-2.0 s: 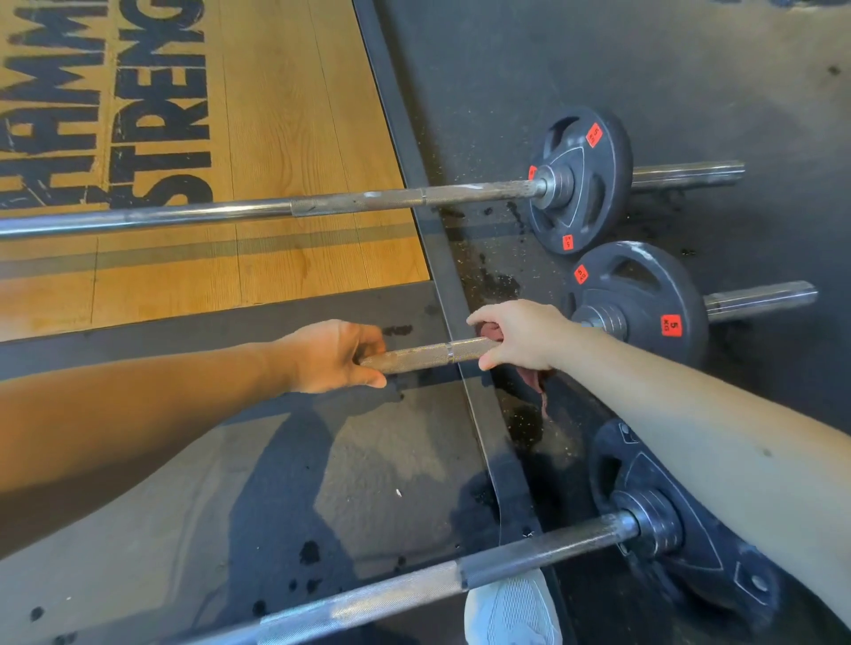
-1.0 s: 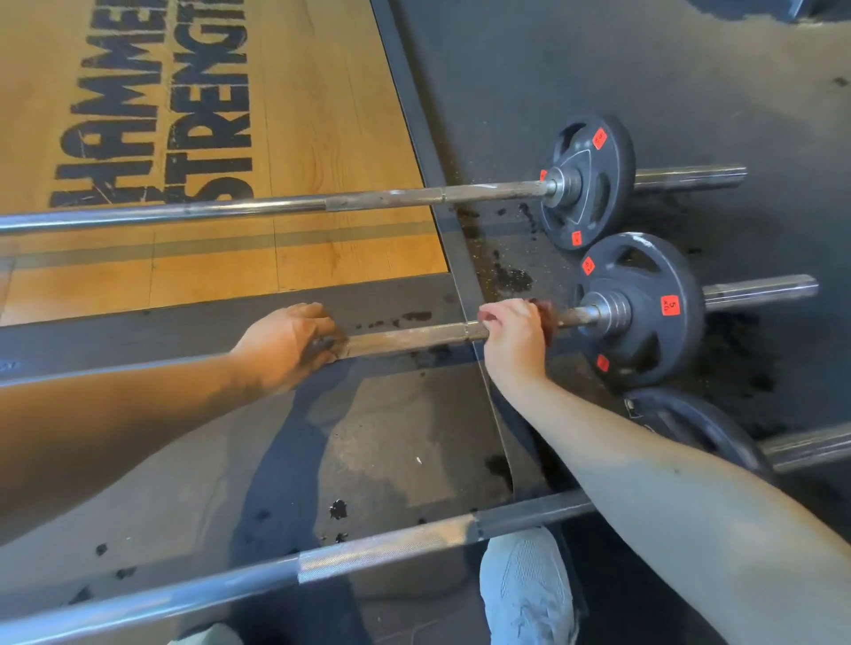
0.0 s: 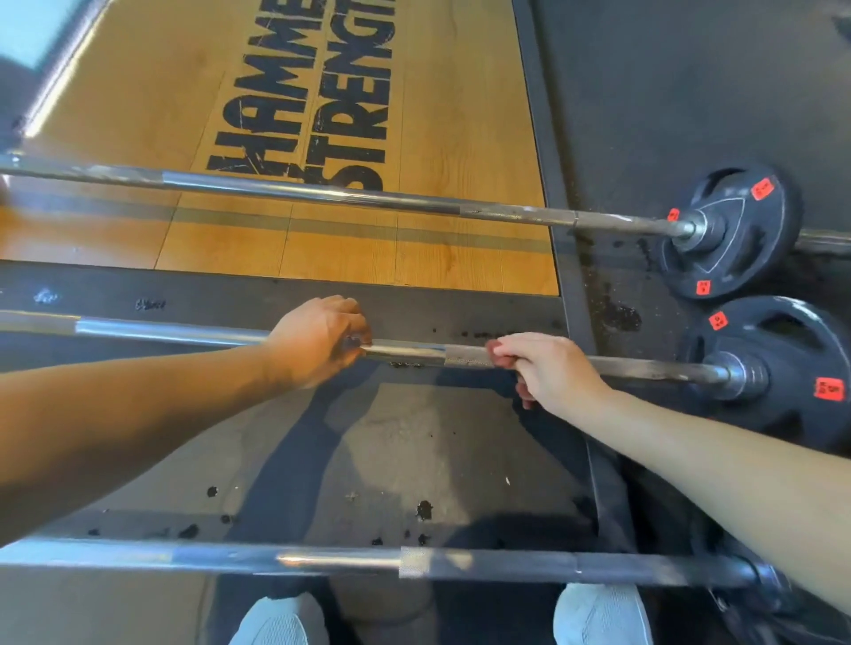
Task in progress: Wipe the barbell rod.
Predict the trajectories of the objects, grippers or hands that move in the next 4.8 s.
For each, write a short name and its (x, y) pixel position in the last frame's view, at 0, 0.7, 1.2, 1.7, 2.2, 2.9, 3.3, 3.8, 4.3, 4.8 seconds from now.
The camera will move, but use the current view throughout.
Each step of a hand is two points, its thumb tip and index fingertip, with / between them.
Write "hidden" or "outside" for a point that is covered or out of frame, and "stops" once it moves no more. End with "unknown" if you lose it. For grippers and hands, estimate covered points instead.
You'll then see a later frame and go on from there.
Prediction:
reddish-brown cleaning cloth: (512, 364) (508, 344) (500, 348) (499, 367) (510, 358) (524, 349) (535, 350) (580, 352) (492, 352) (532, 349)
left hand: (357, 351)/(367, 343) (355, 353)/(365, 341) (358, 353)/(366, 341) (356, 356)/(365, 347) (357, 354)/(364, 346) (360, 355)/(364, 346) (360, 358)/(364, 347) (394, 360)/(395, 346) (352, 359)/(355, 345) (416, 364)/(423, 343)
right hand: (525, 357)/(498, 355) (461, 374)/(452, 374) (449, 370)/(440, 371) (497, 373)/(492, 376) (476, 375)/(471, 378) (496, 388)/(486, 384) (495, 376)/(491, 377) (568, 370)/(561, 367) (436, 354)/(433, 354) (532, 370)/(522, 360)

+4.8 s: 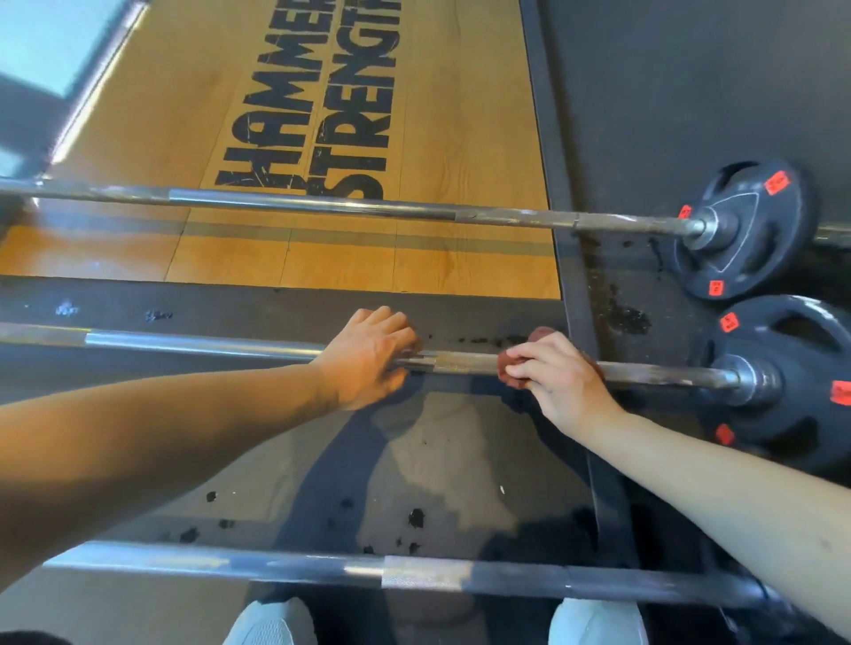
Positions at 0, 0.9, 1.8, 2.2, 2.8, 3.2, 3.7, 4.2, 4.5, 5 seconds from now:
reddish-brown cleaning cloth: (527, 356) (671, 381) (662, 410) (641, 401) (649, 405) (623, 399) (607, 402) (638, 428) (683, 388) (676, 372)
left hand: (405, 372)/(413, 351) (539, 371)/(529, 357) (554, 367)/(551, 358) (554, 366)/(551, 357) (561, 369)/(554, 358) (556, 368)/(554, 360) stops
right hand: (526, 377)/(516, 368) (655, 380)/(656, 372) (675, 388)/(680, 387) (646, 378)/(646, 370) (667, 389)/(650, 374) (636, 387)/(627, 368) (623, 382)/(612, 370) (658, 400)/(661, 396) (696, 376)/(686, 363) (684, 369)/(662, 361)

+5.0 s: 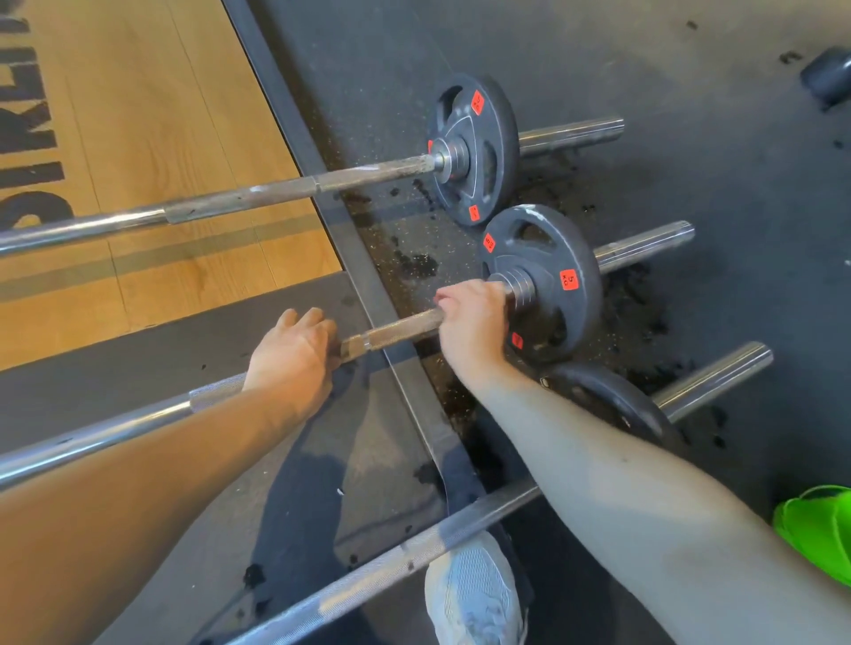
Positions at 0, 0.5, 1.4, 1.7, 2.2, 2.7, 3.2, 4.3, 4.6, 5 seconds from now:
reddish-brown cleaning cloth: (449, 309) (460, 316) (436, 349) (415, 359) (410, 358) (395, 347) (354, 372) (407, 325) (292, 361) (430, 318)
left hand: (332, 353)/(332, 343) (334, 354)/(334, 344) (334, 353)/(329, 343) (335, 350)/(330, 337) (332, 351)/(328, 341) (335, 348)/(331, 340) (328, 354)/(322, 345) (179, 418)/(174, 400) (174, 421)/(166, 403) (259, 399)/(240, 366)
right hand: (454, 303)/(435, 303) (468, 310)/(453, 303) (456, 339)/(456, 333) (426, 343)/(428, 338) (420, 336)/(414, 331) (393, 333)/(384, 332) (358, 347)/(346, 339) (411, 325)/(400, 322) (238, 391)/(229, 397) (441, 320)/(426, 329)

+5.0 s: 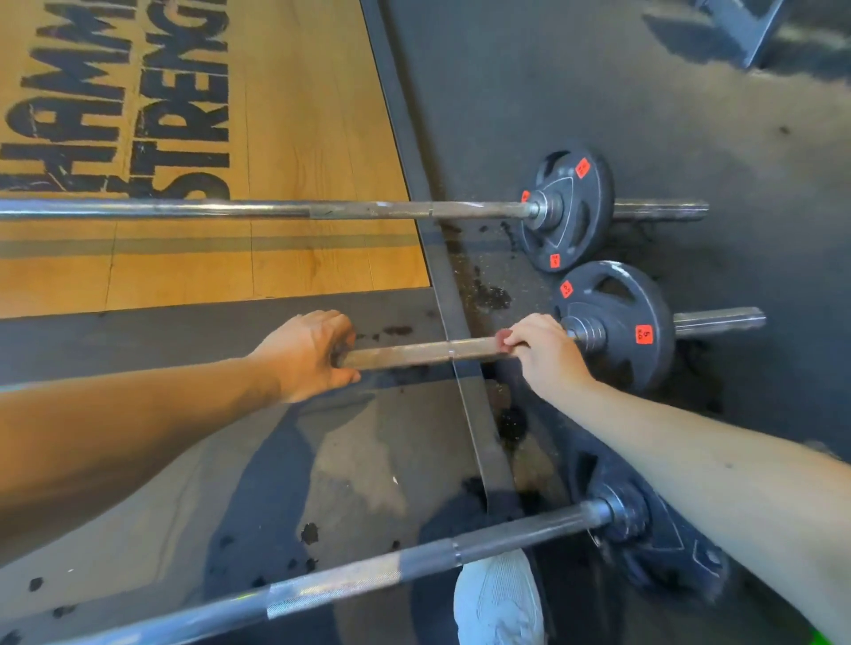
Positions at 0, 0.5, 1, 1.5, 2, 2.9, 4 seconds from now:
reddish-brown cleaning cloth: (511, 342) (545, 337) (540, 340) (528, 366) (514, 359) (538, 351) (405, 354)
left hand: (358, 375)/(348, 345) (384, 375)/(365, 353) (387, 368)/(364, 354) (397, 356)/(364, 358) (385, 360)/(382, 351) (378, 355)/(386, 349) (295, 367)/(299, 355)
right hand: (519, 346)/(506, 350) (479, 362)/(485, 333) (474, 357)/(479, 342) (476, 344)/(481, 344) (528, 337)/(527, 326) (537, 342)/(526, 340) (412, 361)/(406, 365)

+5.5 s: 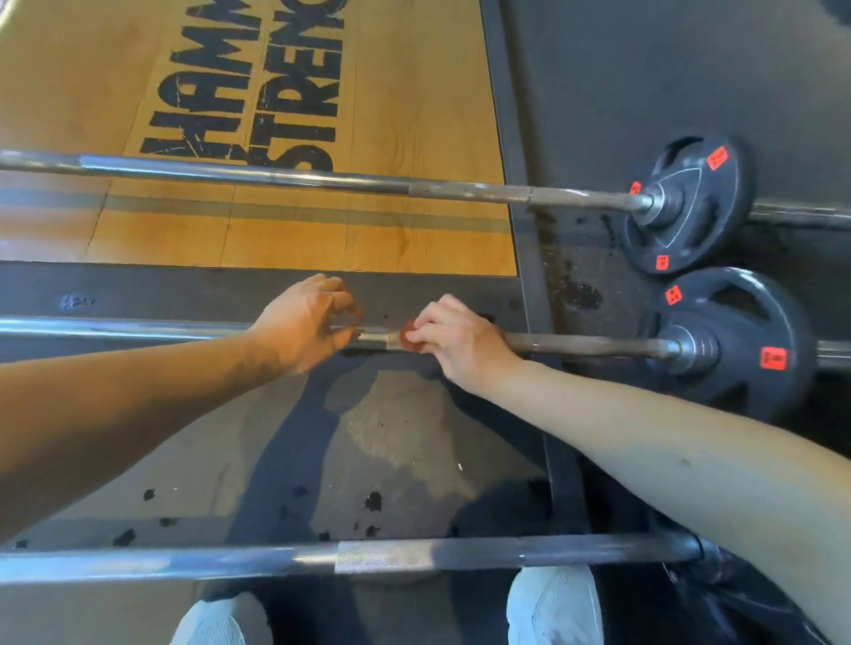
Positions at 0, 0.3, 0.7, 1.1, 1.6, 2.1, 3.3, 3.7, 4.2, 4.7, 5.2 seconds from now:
reddish-brown cleaning cloth: (418, 336) (609, 346) (672, 343) (639, 379) (651, 378) (545, 340) (526, 322) (524, 323) (551, 380) (532, 410) (556, 431)
left hand: (355, 332)/(361, 315) (447, 346)/(444, 315) (463, 360)/(452, 330) (465, 356)/(450, 336) (467, 355)/(451, 338) (401, 349)/(415, 335) (413, 346)/(418, 331) (411, 347)/(409, 334) (516, 374)/(518, 339) (531, 379)/(506, 379) (543, 395)/(568, 396)
right hand: (426, 343)/(415, 337) (619, 356)/(603, 350) (589, 356)/(599, 333) (593, 351)/(597, 351) (596, 347)/(597, 342) (493, 347)/(489, 336) (517, 358)/(512, 359) (514, 353)/(512, 352) (547, 381)/(549, 341) (568, 413)/(567, 391) (545, 439)/(581, 375)

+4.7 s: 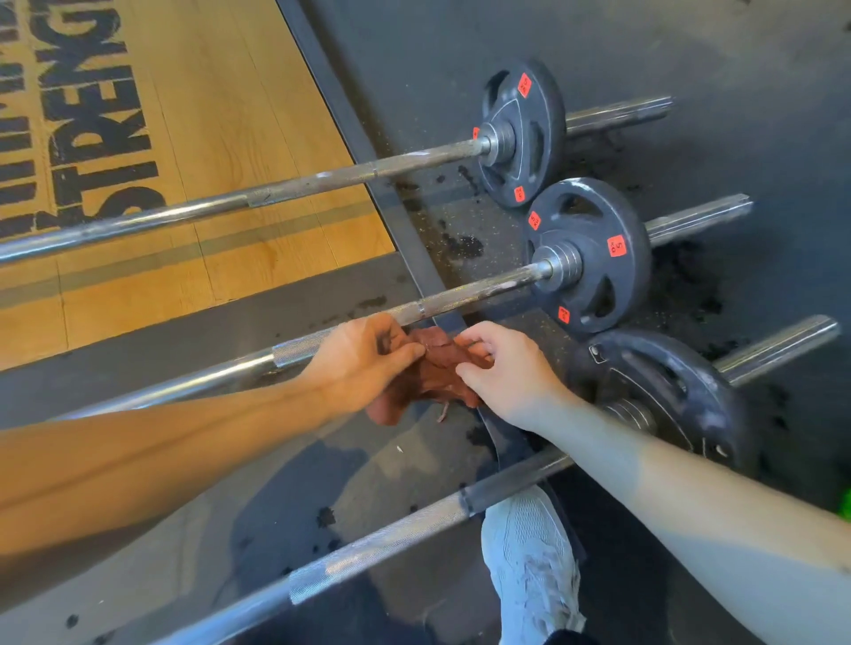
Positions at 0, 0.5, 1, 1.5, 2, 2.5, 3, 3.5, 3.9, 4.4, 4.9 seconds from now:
reddish-brown cleaning cloth: (428, 372) (455, 382) (526, 318) (506, 304) (497, 313) (506, 307) (515, 289) (533, 284) (437, 321) (428, 333) (442, 329)
left hand: (417, 344)/(395, 353) (431, 354)/(453, 346) (423, 315)/(420, 295) (411, 314)/(409, 303) (409, 311)/(406, 299) (405, 313)/(403, 305) stops
right hand: (460, 362)/(453, 342) (448, 394)/(460, 323) (537, 287)/(546, 279) (523, 281)/(525, 277) (520, 282)/(522, 278) (522, 284)/(522, 275) (525, 286)/(522, 270) (540, 275)/(537, 262) (454, 299)/(444, 292) (443, 303)/(432, 298) (456, 299)/(446, 297)

